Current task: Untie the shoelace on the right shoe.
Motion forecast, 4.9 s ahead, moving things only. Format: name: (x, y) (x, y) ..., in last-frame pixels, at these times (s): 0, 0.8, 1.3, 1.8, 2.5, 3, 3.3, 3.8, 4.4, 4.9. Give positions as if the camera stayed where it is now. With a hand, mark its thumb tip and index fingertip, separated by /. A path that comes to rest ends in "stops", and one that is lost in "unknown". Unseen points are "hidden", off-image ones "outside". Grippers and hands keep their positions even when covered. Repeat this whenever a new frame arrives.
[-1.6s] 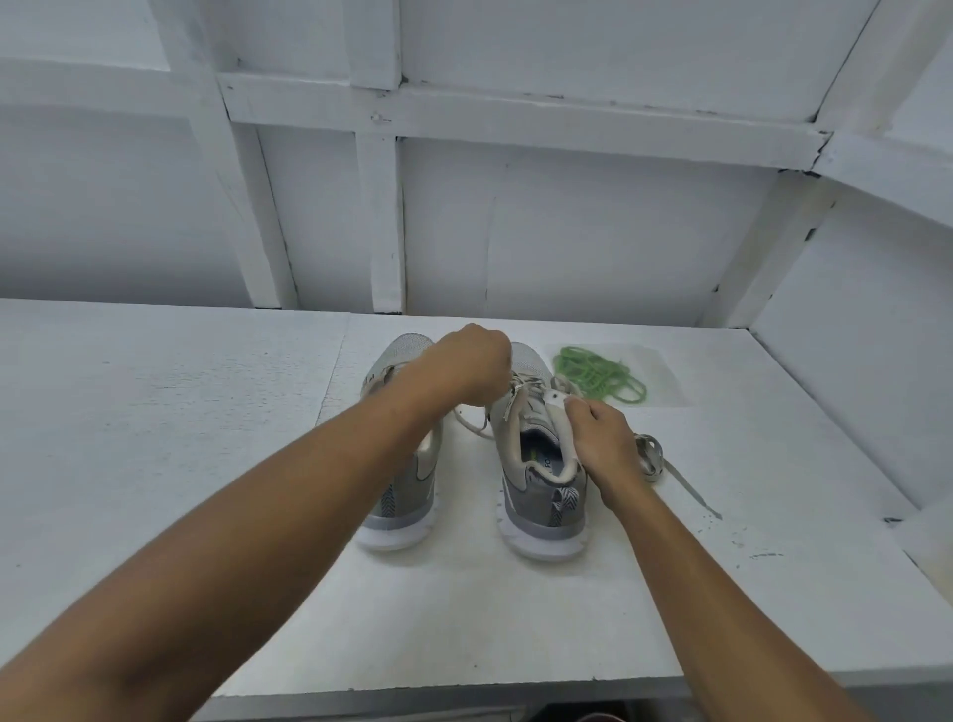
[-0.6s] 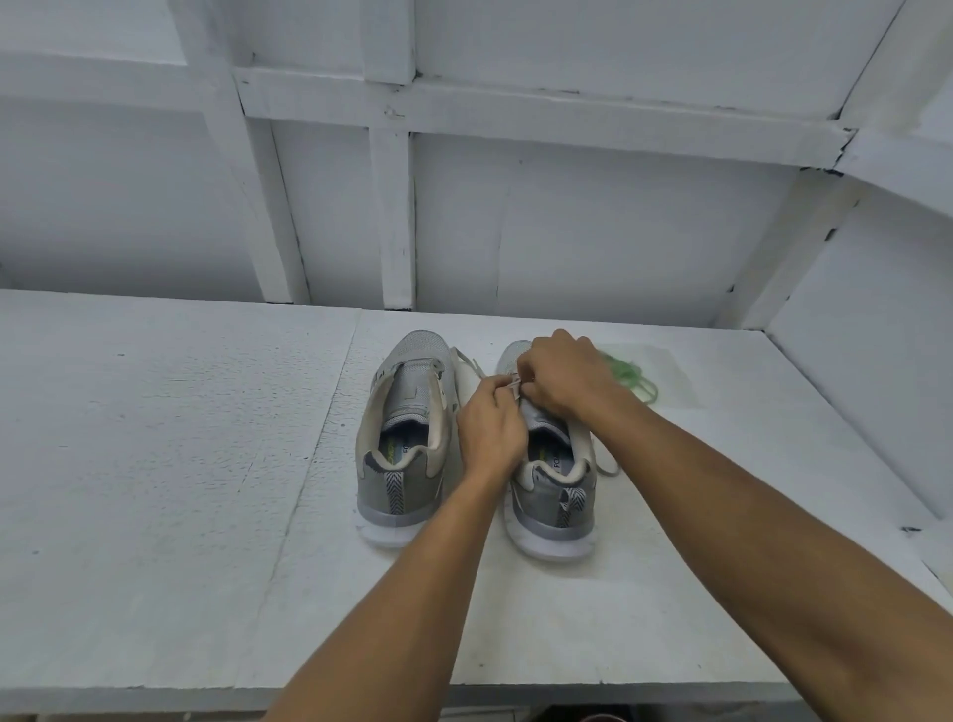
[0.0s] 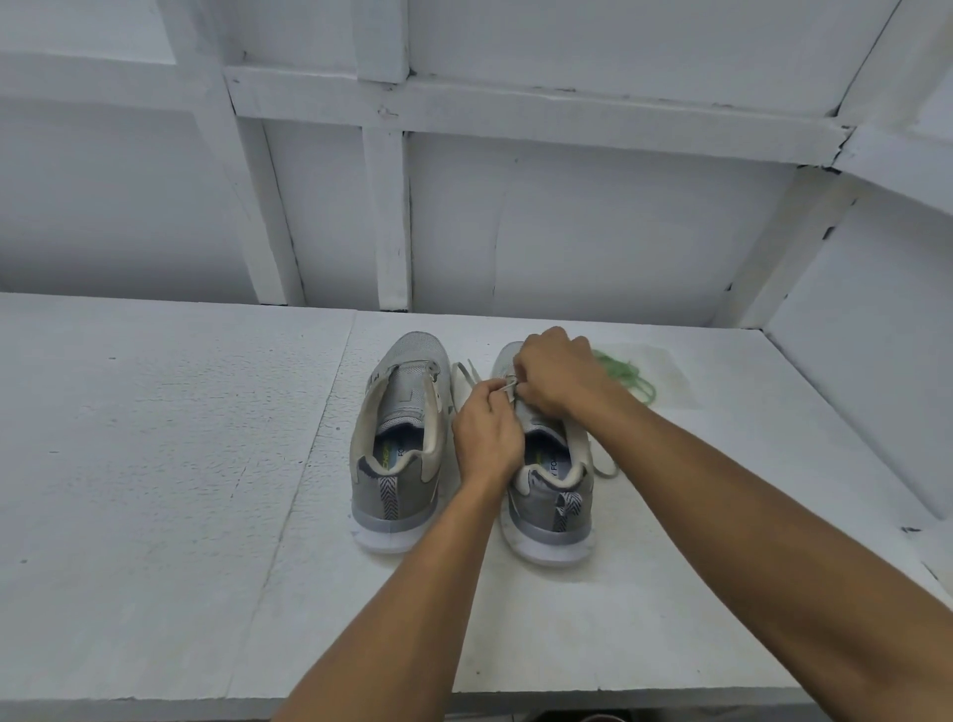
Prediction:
gray shoelace: (511, 384) (543, 373) (537, 378) (507, 384) (572, 388) (544, 391) (551, 392) (531, 381) (522, 371) (541, 387)
left hand: (489, 392)/(503, 379) (489, 394)/(503, 379) (488, 393)/(503, 378) (489, 394)/(501, 380) (488, 393)/(502, 378) (519, 362)/(529, 369) (541, 377)/(534, 380) (494, 340)/(491, 348) (460, 283)/(457, 271) (530, 356)/(544, 359)
right hand: (526, 376)/(523, 373) (610, 308)/(609, 296) (575, 327)/(575, 319) (523, 379)/(519, 378) (630, 289)/(627, 292) (540, 392)/(563, 404) (577, 398)/(573, 403) (576, 401)/(578, 408) (578, 398)/(583, 409) (579, 400)/(592, 409)

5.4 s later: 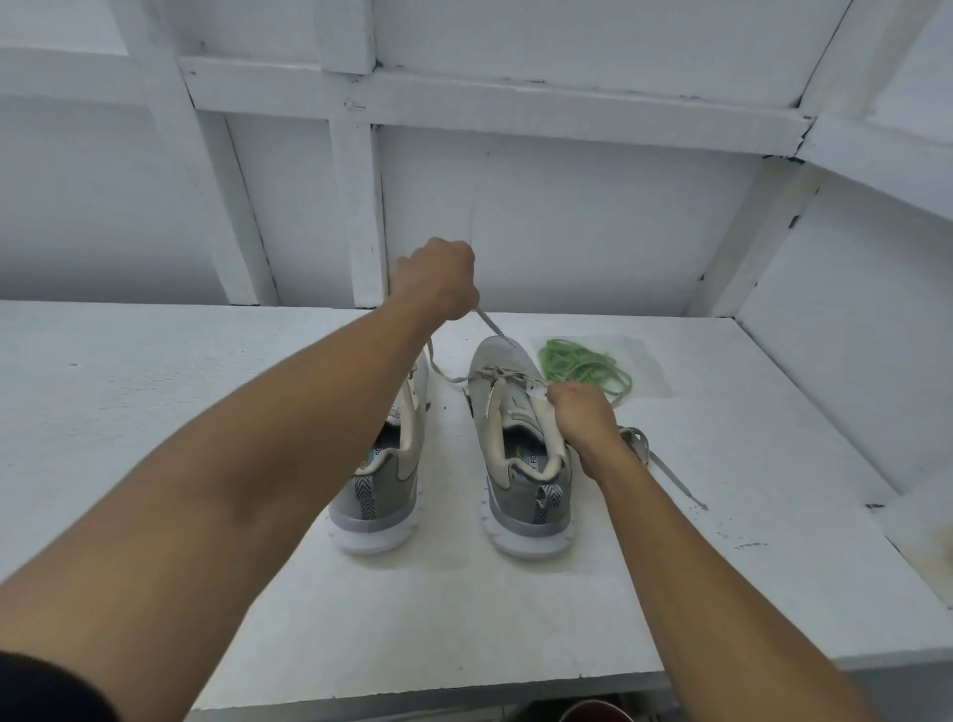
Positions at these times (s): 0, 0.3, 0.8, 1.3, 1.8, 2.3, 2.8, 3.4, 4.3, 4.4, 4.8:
gray shoelace: (496, 365) (492, 373) (511, 376) (505, 372) (513, 371) (521, 371) (502, 375) (506, 375) (552, 361) (565, 371) (570, 393)
left hand: (451, 288)/(460, 281) (441, 350)/(450, 339) (506, 350)/(488, 367) (475, 370)/(482, 379) (475, 371)/(481, 380) (473, 373)/(483, 380) (473, 377)/(484, 382) (473, 376)/(481, 382) (476, 376)/(481, 382) (475, 376)/(480, 382) (478, 367)/(481, 374)
right hand: (556, 393)/(568, 401) (555, 393)/(567, 403) (553, 388)/(563, 395) (518, 364)/(502, 366) (524, 347)/(529, 337) (539, 339)/(533, 333) (517, 357)/(511, 355) (522, 353)/(514, 352) (603, 303)/(588, 291) (603, 293)/(594, 285) (580, 357)/(584, 353)

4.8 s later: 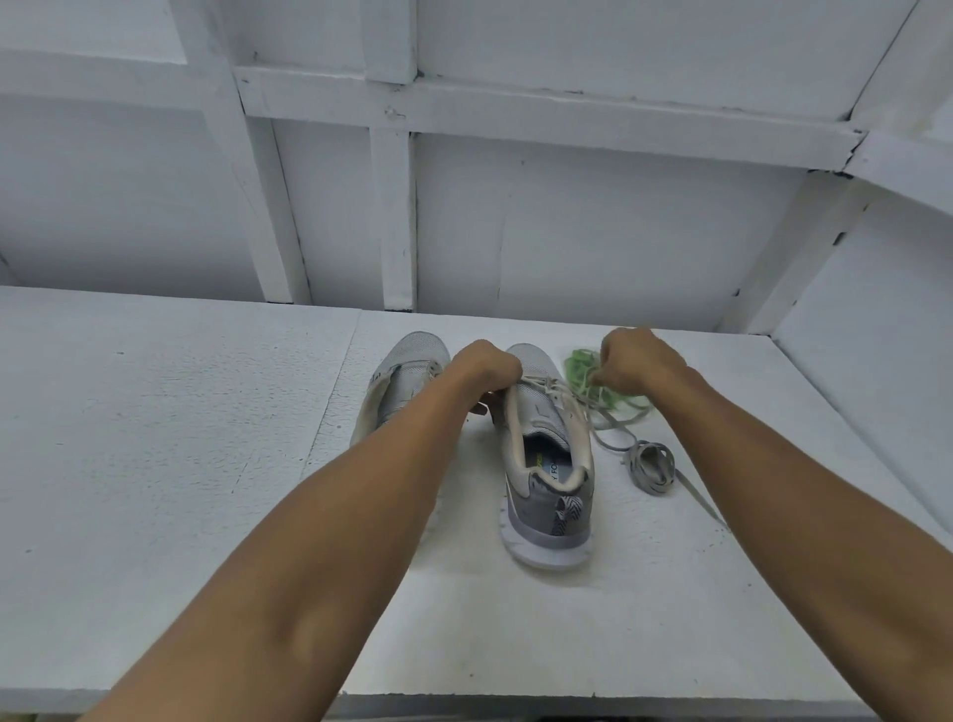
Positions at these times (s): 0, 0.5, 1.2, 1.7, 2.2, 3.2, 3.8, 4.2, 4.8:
gray shoelace: (594, 405) (553, 387) (538, 380) (519, 365) (543, 384) (503, 328) (455, 340) (527, 380) (543, 383)
left hand: (503, 374)/(506, 381) (531, 371)/(531, 373) (530, 349)/(518, 346) (465, 303)/(467, 289) (527, 354)/(530, 351) (484, 266)/(474, 254) (465, 249)/(457, 246) (484, 384)/(482, 377) (523, 372)/(508, 381)
right hand: (606, 368)/(611, 364) (577, 395)/(566, 401) (572, 400)/(564, 401) (572, 401)/(561, 405) (570, 401)/(561, 408) (573, 405)/(570, 411) (571, 404)/(564, 407) (570, 401)/(564, 405) (551, 374)/(546, 370)

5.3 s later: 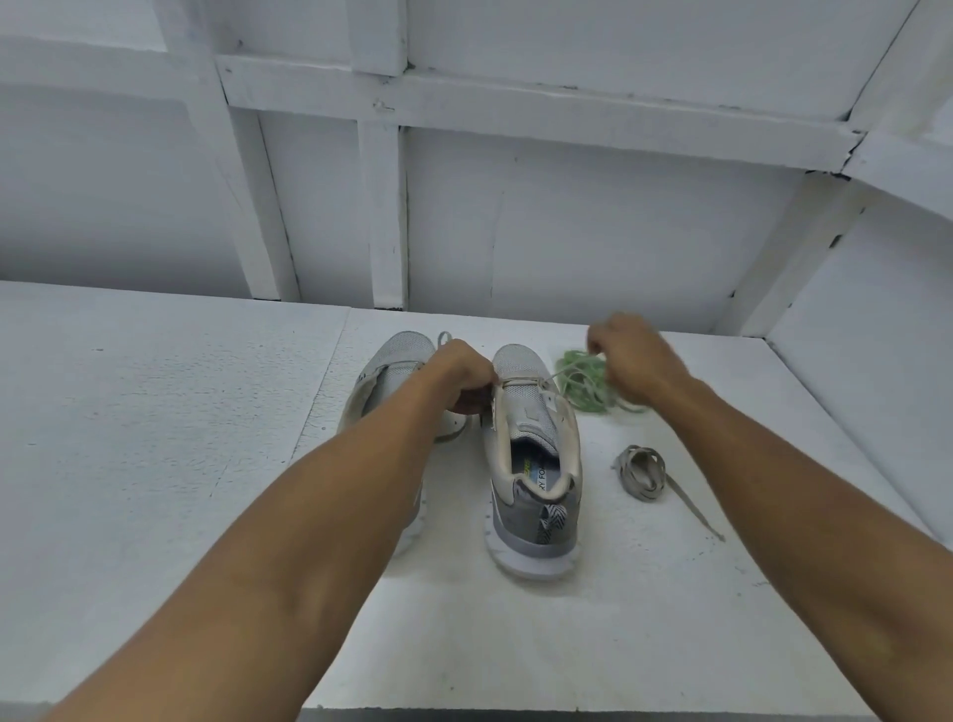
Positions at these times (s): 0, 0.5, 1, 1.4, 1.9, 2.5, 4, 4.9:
gray shoelace: (548, 383) (535, 382) (540, 383) (586, 361) (604, 355) (620, 378) (580, 289) (375, 360)
left hand: (499, 384)/(495, 391) (498, 384)/(494, 391) (499, 384)/(494, 391) (496, 386)/(494, 394) (499, 384)/(494, 391) (499, 383)/(495, 390) (598, 317)/(605, 341) (346, 227)/(413, 304)
right hand: (615, 357)/(595, 346) (555, 374)/(552, 373) (546, 381)/(545, 372) (638, 326)/(635, 297) (653, 328)/(646, 313) (638, 337)/(627, 334) (600, 249)/(584, 242) (391, 446)/(409, 462)

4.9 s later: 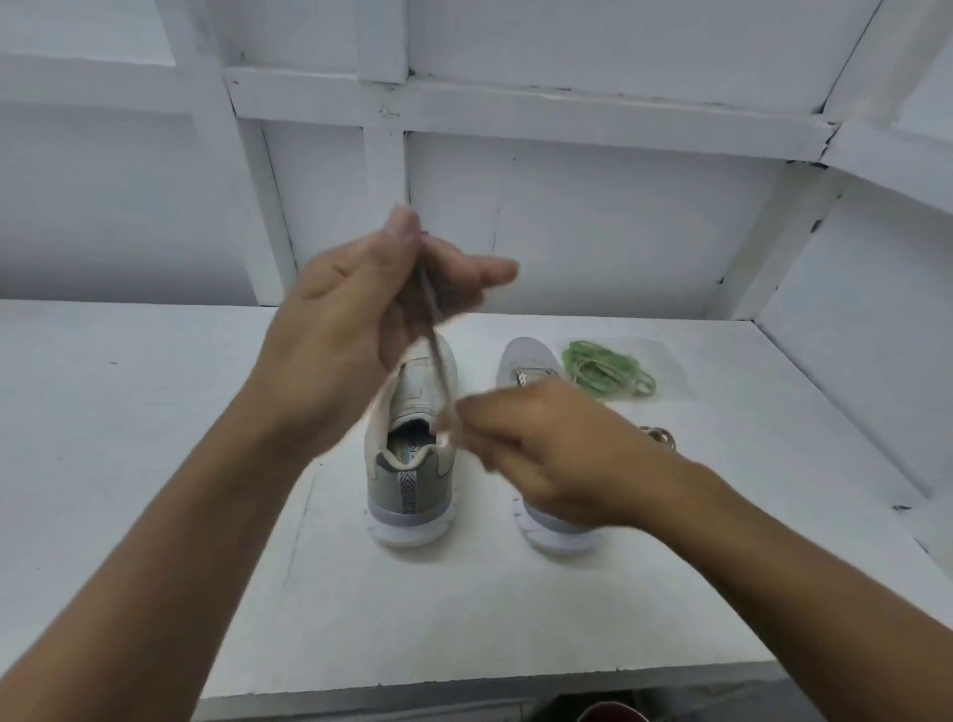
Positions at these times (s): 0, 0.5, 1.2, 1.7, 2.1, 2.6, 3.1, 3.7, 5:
gray shoelace: (436, 350) (443, 417) (490, 388) (468, 345) (482, 371) (524, 415) (479, 454) (522, 430) hidden
left hand: (414, 229)/(479, 295) (455, 308)/(499, 348) (448, 260)/(552, 404) (405, 235)/(526, 341) (440, 252)/(535, 372) (528, 349)/(494, 469) (545, 372)/(514, 475) (533, 330)/(502, 389) (646, 385)/(639, 386)
right hand: (450, 428)/(460, 445) (451, 453)/(459, 469) (502, 371)/(504, 408) (489, 427)/(479, 450) (495, 410)/(475, 439) (508, 420)/(518, 419) (508, 427)/(513, 431) (536, 394)/(542, 384) (657, 424)/(657, 408)

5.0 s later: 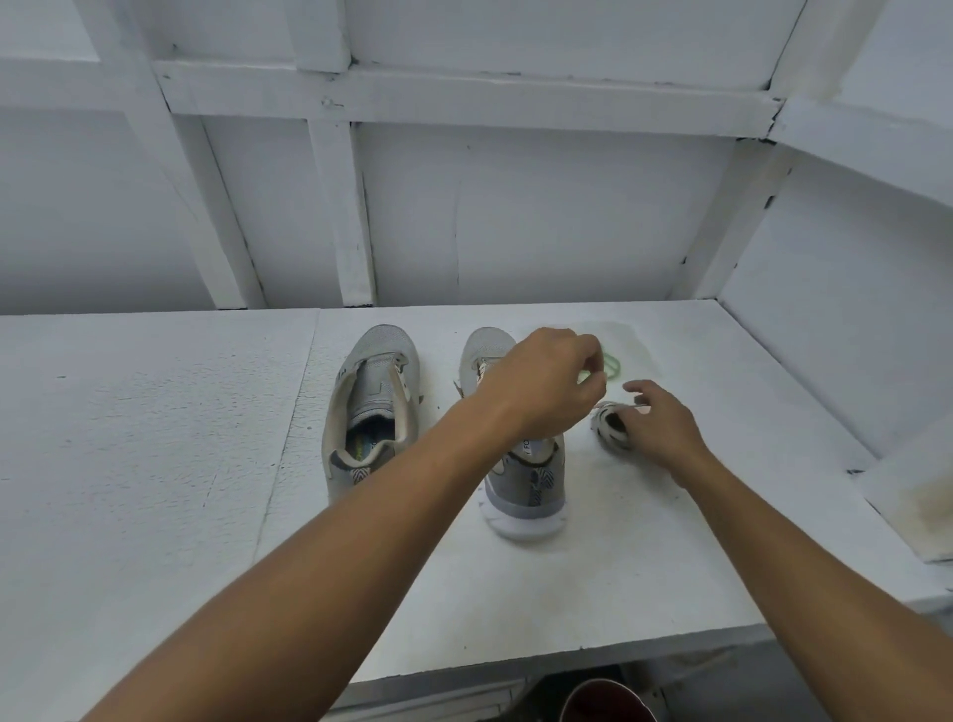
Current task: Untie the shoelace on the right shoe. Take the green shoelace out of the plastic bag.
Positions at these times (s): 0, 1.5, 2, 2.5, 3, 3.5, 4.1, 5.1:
coiled gray shoelace: (612, 427) outside outside hidden hidden hidden hidden hidden
clear plastic bag with green shoelace: (616, 357) (616, 357) (616, 357) (616, 357) (616, 357) (616, 357) (580, 348) (602, 322)
left hand: (597, 367)/(592, 369) (753, 591)/(773, 550) (751, 590)/(771, 549) (754, 589)/(769, 550) (709, 409)/(706, 373) (534, 304)/(523, 290) (554, 309)/(546, 326) (552, 309)/(548, 293)
right hand: (618, 405)/(620, 390) outside/(802, 713) (721, 719)/(771, 687) (780, 689)/(829, 658) (741, 459)/(797, 416) (609, 321)/(640, 272) (617, 349)/(636, 336) (665, 311)/(659, 303)

